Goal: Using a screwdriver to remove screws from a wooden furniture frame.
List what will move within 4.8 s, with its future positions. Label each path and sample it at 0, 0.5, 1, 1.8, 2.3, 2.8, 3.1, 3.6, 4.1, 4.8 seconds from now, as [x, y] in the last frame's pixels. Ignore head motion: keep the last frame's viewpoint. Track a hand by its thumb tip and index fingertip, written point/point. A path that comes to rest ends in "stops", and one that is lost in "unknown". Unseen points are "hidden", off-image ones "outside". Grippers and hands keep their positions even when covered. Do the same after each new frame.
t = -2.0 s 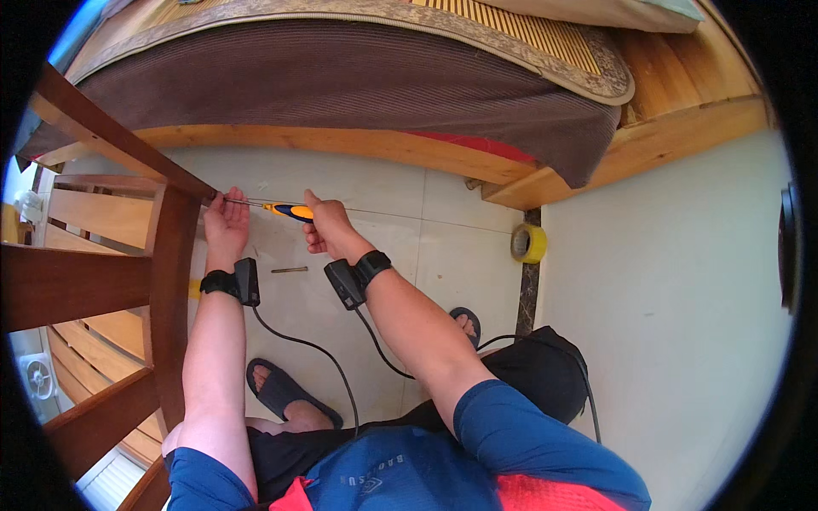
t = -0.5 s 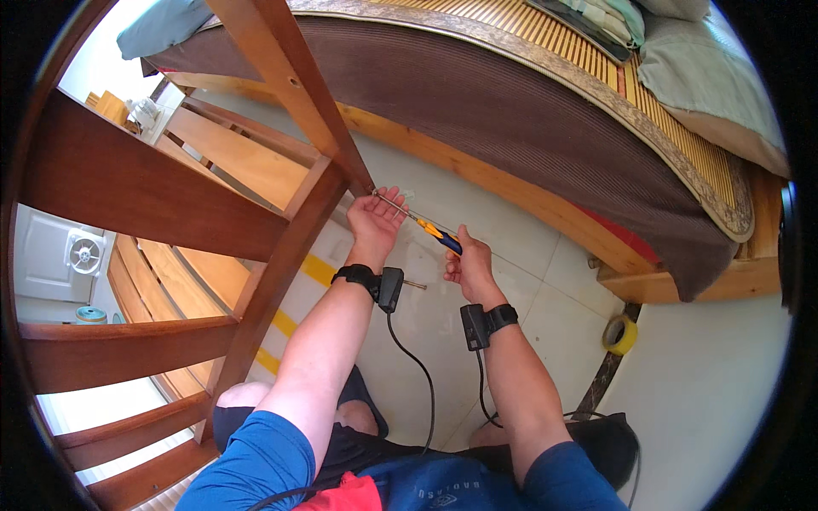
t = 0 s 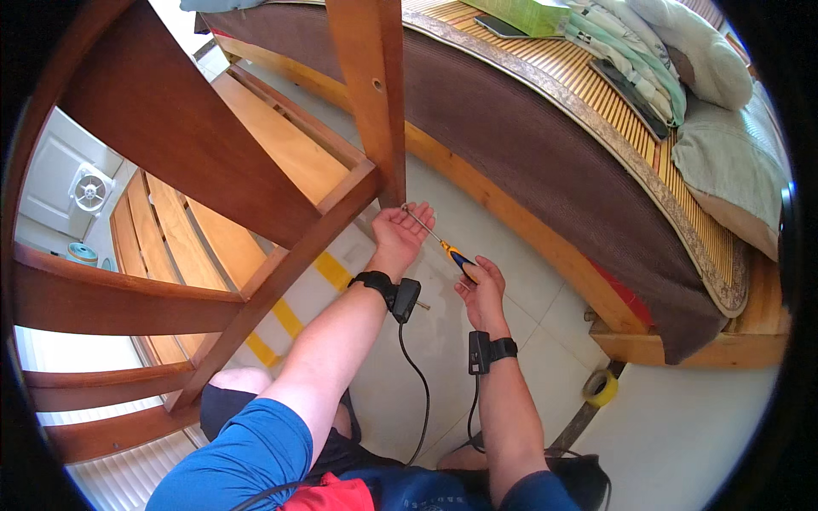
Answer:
left hand: [399, 211]/[413, 205] [405, 213]/[412, 209] [400, 201]/[406, 207] [392, 197]/[397, 200] [407, 217]/[412, 209] stops
right hand: [486, 253]/[475, 261] [469, 259]/[469, 266] [480, 257]/[471, 265] [466, 257]/[461, 260] [474, 258]/[473, 259] [481, 258]/[481, 257] [477, 257]/[474, 258] [477, 254]/[473, 258] [471, 262]/[471, 263] [485, 251]/[466, 261]

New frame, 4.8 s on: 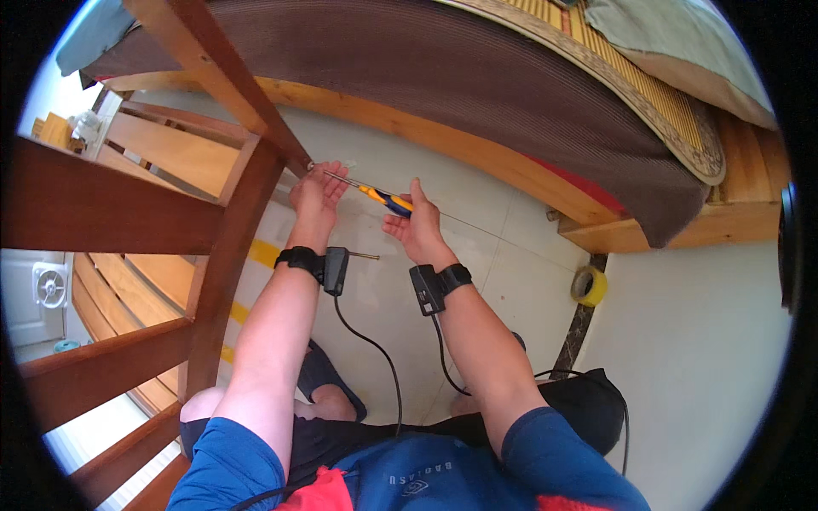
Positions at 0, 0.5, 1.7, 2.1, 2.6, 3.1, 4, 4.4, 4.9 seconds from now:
yellow and blue screwdriver: [364, 189] [384, 190] [368, 192] [350, 192] [351, 195] [346, 202] [400, 216] [390, 215] [380, 214]
left hand: [318, 166]/[327, 165] [318, 164]/[325, 164] [329, 162]/[342, 159] [343, 167]/[349, 171] [345, 169]/[352, 174] [347, 177]/[352, 182] [343, 191]/[346, 194] [323, 177]/[333, 173] [314, 181]/[329, 172]
right hand: [414, 181]/[399, 197] [411, 181]/[400, 192] [420, 190]/[414, 204] [412, 190]/[406, 196] [406, 193]/[413, 190] [411, 197]/[408, 204] [437, 221]/[436, 236] [431, 194]/[437, 204] [329, 157]/[326, 175]

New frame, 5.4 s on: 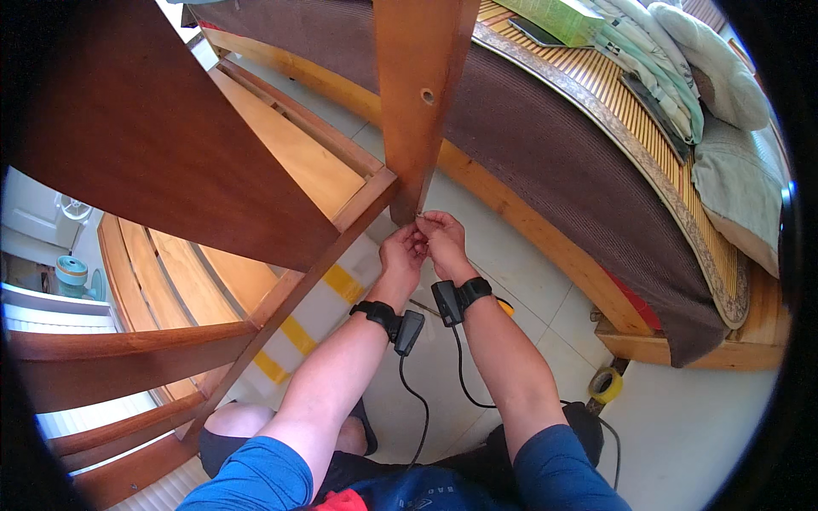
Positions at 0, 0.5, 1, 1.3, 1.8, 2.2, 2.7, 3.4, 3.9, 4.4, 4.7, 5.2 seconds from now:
yellow and blue screwdriver: [504, 307] [504, 307] [504, 307] [504, 307] [504, 307] [504, 307] [504, 307] [504, 307] [504, 307] [499, 281] [488, 291] [389, 421]
long metal screw: [419, 215] [416, 216] [420, 216] [419, 216] [421, 216] [424, 218] [422, 217] [439, 288] [431, 298] [429, 311] stops
left hand: [406, 226]/[419, 223] [410, 223]/[421, 222] [410, 225]/[422, 224] [412, 224]/[424, 224] [412, 227]/[426, 224] [409, 228]/[420, 224] [402, 229]/[416, 224] [409, 253]/[414, 254] [403, 298]/[405, 299] [411, 312]/[411, 312] [420, 331]/[420, 331] [349, 327]/[353, 327]
right hand: [424, 212]/[420, 220] [421, 217]/[422, 216] [424, 220]/[424, 219] [426, 218]/[425, 215] [426, 216]/[426, 217] [429, 216]/[428, 216] [427, 215]/[427, 215] [452, 294]/[450, 295] [445, 307]/[445, 300] [481, 301]/[483, 292] [492, 315]/[500, 304] [394, 379]/[393, 371]

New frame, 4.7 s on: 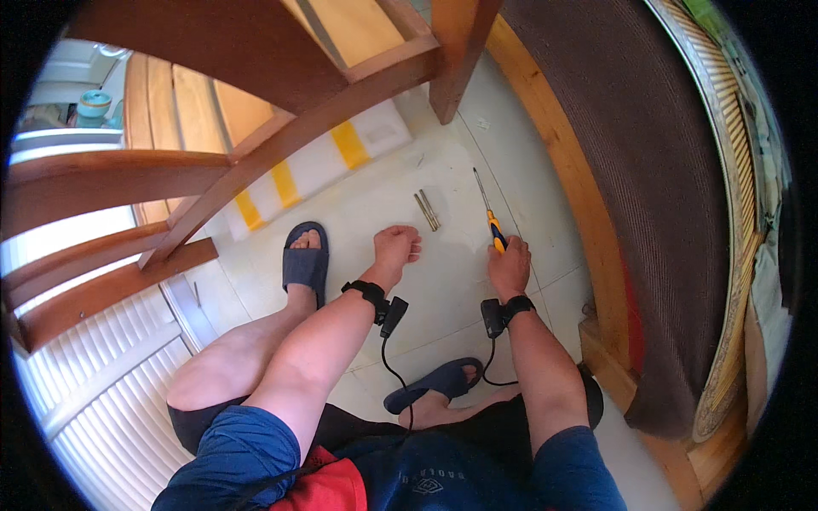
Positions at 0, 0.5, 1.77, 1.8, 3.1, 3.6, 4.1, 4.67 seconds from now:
yellow and blue screwdriver: [491, 216] [295, 300] [144, 360] [144, 359] [144, 346] stops
left hand: [413, 230]/[414, 231] [338, 196]/[344, 198] [216, 276]/[218, 259] [217, 275]/[219, 258] [218, 262]/[216, 244] stops
right hand: [493, 249]/[505, 242] [362, 267]/[366, 258] [229, 308]/[233, 318] [229, 307]/[234, 317] [229, 286]/[225, 307] [228, 287]/[231, 306] [221, 288]/[224, 311] [225, 296]/[232, 305]

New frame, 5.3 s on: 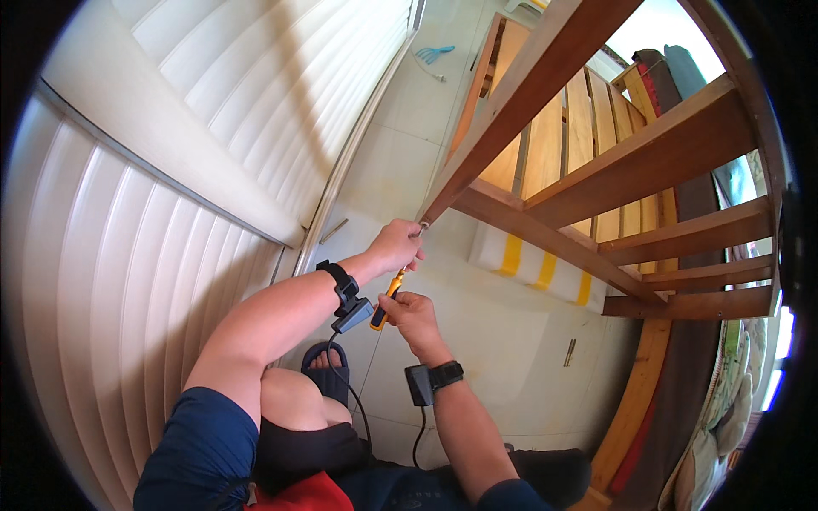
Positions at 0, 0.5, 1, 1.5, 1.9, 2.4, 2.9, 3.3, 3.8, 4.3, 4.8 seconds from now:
left hand: [416, 240]/[422, 242] [419, 234]/[420, 239] [420, 234]/[419, 239] [422, 234]/[420, 241] [420, 237]/[420, 242] [421, 234]/[421, 242] [417, 246]/[406, 250] [417, 240]/[410, 251] [414, 245]/[406, 254] [416, 246]/[414, 253] [416, 244]/[412, 250]

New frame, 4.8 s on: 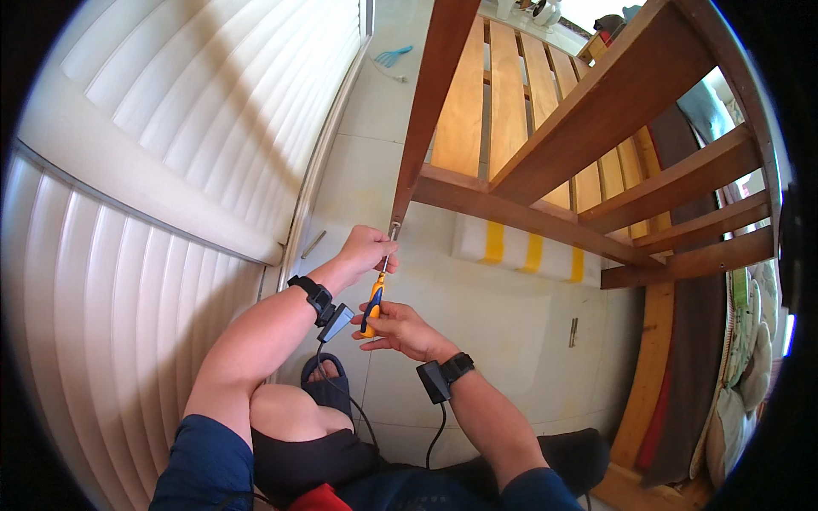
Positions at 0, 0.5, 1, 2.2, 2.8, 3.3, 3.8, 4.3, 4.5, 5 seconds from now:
left hand: [397, 245]/[394, 252] [397, 244]/[397, 251] [399, 244]/[399, 251] [398, 244]/[398, 251] [392, 272]/[385, 280] [394, 269]/[394, 274] [392, 267]/[397, 274] [392, 273]/[391, 280] [391, 272]/[394, 278] [387, 266]/[391, 275]
right hand: [368, 311]/[367, 318] [372, 311]/[366, 314] [367, 315]/[362, 313] [367, 312]/[366, 317] [362, 313]/[372, 316] [360, 317]/[361, 322] [363, 325]/[367, 324] [354, 330]/[363, 331] stops

